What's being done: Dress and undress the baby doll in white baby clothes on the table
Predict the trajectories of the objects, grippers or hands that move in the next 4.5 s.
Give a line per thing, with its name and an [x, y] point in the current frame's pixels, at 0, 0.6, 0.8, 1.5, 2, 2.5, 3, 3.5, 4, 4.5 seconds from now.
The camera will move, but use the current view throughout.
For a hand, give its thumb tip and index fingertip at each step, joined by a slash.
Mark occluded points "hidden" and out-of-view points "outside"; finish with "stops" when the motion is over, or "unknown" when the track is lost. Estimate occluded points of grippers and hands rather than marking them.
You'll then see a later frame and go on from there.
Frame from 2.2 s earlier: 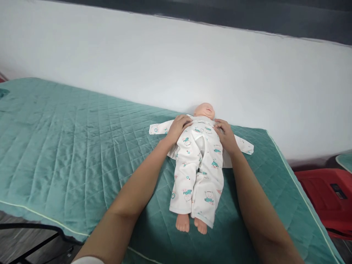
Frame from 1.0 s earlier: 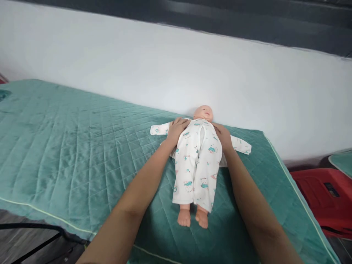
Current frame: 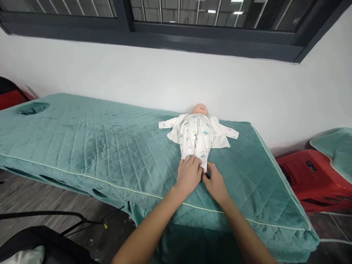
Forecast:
left hand: [200, 167]/[201, 167] [201, 174]/[204, 176] [200, 174]/[203, 170] [198, 176]/[202, 175] [185, 172]/[189, 168] [192, 179]/[191, 167] [181, 171]/[184, 168] [179, 177]/[180, 178] [176, 174]/[180, 173] [185, 149]/[190, 145]
right hand: [203, 172]/[203, 166] [220, 182]/[214, 174] [216, 182]/[211, 174] [214, 183]/[211, 176] [204, 182]/[196, 172] [198, 172]/[198, 172] [194, 168]/[193, 168] [197, 176]/[195, 178] [204, 172]/[199, 171] [209, 148]/[208, 147]

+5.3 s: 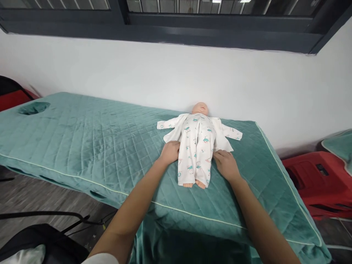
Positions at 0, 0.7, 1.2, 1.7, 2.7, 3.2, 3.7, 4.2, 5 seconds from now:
left hand: [180, 149]/[181, 152] [165, 134]/[164, 137] [180, 127]/[176, 132] [188, 118]/[190, 118] [197, 112]/[198, 114] [197, 112]/[198, 113] [198, 113]/[198, 113] [198, 116]/[197, 112] [198, 116]/[196, 112]
right hand: [214, 157]/[211, 158] [220, 144]/[222, 145] [225, 130]/[229, 129] [210, 118]/[210, 121] [201, 116]/[204, 119] [201, 112]/[199, 112] [198, 116]/[198, 115] stops

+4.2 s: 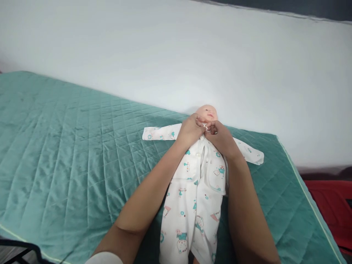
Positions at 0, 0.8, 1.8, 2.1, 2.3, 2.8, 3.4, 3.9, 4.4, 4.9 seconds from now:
left hand: [205, 130]/[205, 123] [206, 130]/[203, 123] [203, 130]/[205, 124] [202, 127]/[207, 126] [200, 129]/[205, 130] [201, 144]/[205, 142] [207, 146]/[207, 146] [203, 145]/[204, 146] [201, 148]/[204, 139] [201, 152]/[202, 153]
right hand: [206, 133]/[207, 129] [206, 133]/[206, 128] [206, 135]/[202, 128] [210, 131]/[208, 126] [214, 132]/[214, 131] [210, 149]/[211, 150] [208, 148]/[207, 145] [203, 151]/[206, 146] [204, 153]/[205, 144] [206, 164]/[209, 161]

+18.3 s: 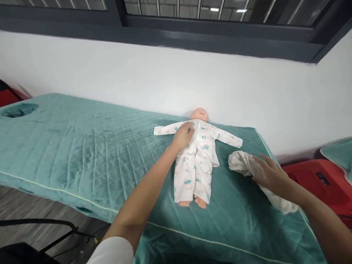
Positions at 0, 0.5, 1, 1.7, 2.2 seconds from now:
left hand: [193, 129]/[196, 124] [197, 122]/[201, 121] [197, 124]/[202, 122] [200, 126]/[201, 130] [199, 123]/[201, 126]
right hand: [249, 174]/[248, 158] [200, 125]/[200, 122] [200, 126]/[199, 124] [206, 121]/[203, 121] [201, 124]/[199, 129]

